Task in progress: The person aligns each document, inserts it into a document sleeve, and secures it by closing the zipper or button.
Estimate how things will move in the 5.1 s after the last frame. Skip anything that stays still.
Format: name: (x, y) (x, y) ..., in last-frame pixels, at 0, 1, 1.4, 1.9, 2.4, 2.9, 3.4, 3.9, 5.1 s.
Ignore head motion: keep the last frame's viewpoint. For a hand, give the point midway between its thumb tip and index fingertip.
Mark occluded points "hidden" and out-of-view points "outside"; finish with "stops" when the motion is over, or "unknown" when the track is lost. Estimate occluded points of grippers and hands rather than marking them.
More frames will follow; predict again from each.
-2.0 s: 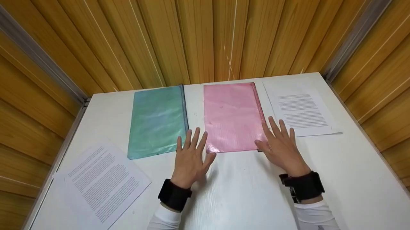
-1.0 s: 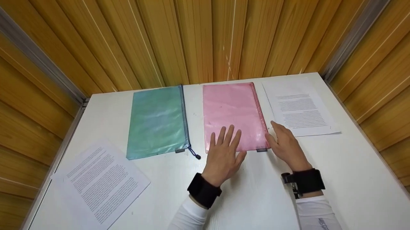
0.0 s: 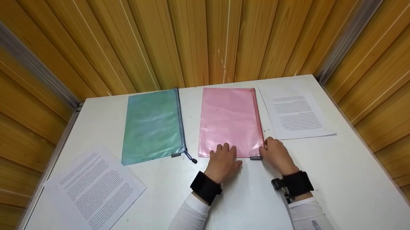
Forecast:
pink zippered document sleeve: (230, 121) (226, 129) (224, 128) (225, 130) (226, 133) (224, 137) (223, 137) (224, 137) (229, 139)
left hand: (240, 160) (252, 147) (249, 146) (246, 147) (244, 151) (241, 153) stops
right hand: (267, 151) (254, 145) (253, 147) (249, 153) (249, 156) (246, 159) (247, 160) (248, 159) (250, 158)

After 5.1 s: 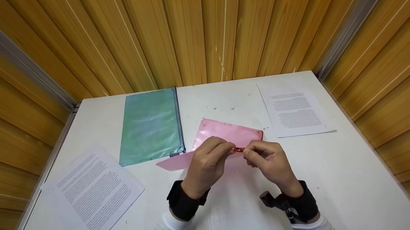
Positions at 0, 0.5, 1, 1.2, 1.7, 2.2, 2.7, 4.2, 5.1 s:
pink zippered document sleeve: (227, 139) (227, 152) (223, 151) (222, 151) (219, 150) (218, 150) (216, 148) (211, 147) (211, 147)
left hand: (239, 151) (230, 146) (225, 144) (225, 143) (221, 142) (220, 142) (216, 140) (209, 138) (209, 139)
right hand: (249, 158) (250, 155) (249, 152) (249, 151) (248, 152) (248, 152) (251, 149) (255, 148) (258, 147)

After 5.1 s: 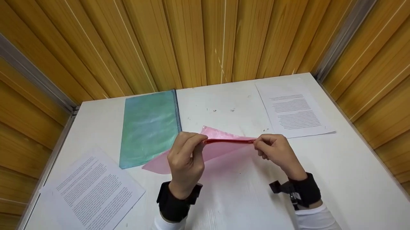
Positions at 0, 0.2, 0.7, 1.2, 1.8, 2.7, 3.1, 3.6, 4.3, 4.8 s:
pink zippered document sleeve: (211, 149) (211, 148) (209, 148) (208, 148) (206, 148) (203, 149) (203, 149) (203, 149) (201, 151) (204, 153)
left hand: (211, 141) (210, 140) (206, 139) (203, 138) (199, 137) (196, 137) (196, 137) (197, 137) (193, 138) (199, 138)
right hand: (258, 148) (258, 148) (259, 148) (260, 148) (262, 148) (264, 147) (264, 148) (265, 148) stops

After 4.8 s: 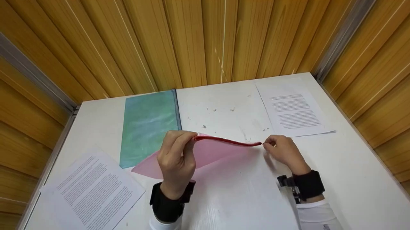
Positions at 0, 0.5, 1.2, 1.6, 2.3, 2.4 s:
pink zippered document sleeve: (204, 153) (213, 157) (219, 158) (222, 139) (236, 146) (236, 148)
left hand: (199, 137) (216, 142) (228, 144) (197, 127) stops
right hand: (268, 148) (247, 152) (246, 160) (258, 144) (275, 135) (274, 135)

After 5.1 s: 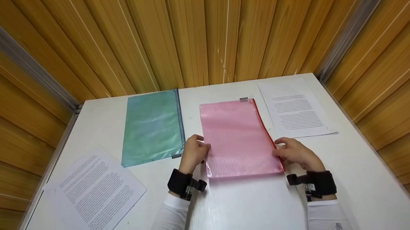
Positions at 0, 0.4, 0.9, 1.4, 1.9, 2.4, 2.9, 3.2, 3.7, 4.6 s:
pink zippered document sleeve: (238, 137) (237, 129) (235, 127) stops
stack of printed white sheets: (295, 108) (295, 108) (295, 108) (295, 108) (295, 108) (295, 108) (295, 108) (295, 113) (295, 117) (292, 119)
left hand: (210, 145) (215, 140) (223, 155) (223, 158) (246, 150) (280, 148) (286, 140) (282, 136) stops
right hand: (275, 150) (277, 144) (272, 144) (273, 146) (274, 146) (299, 133) (303, 138) (303, 143) (305, 143) (311, 143)

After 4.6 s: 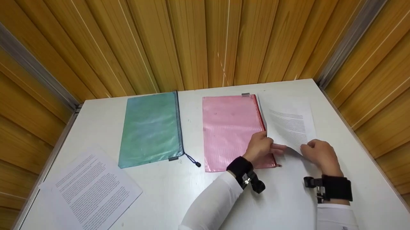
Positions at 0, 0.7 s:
stack of printed white sheets: (290, 125) (260, 133)
left hand: (278, 142) (242, 148)
right hand: (309, 149) (292, 149)

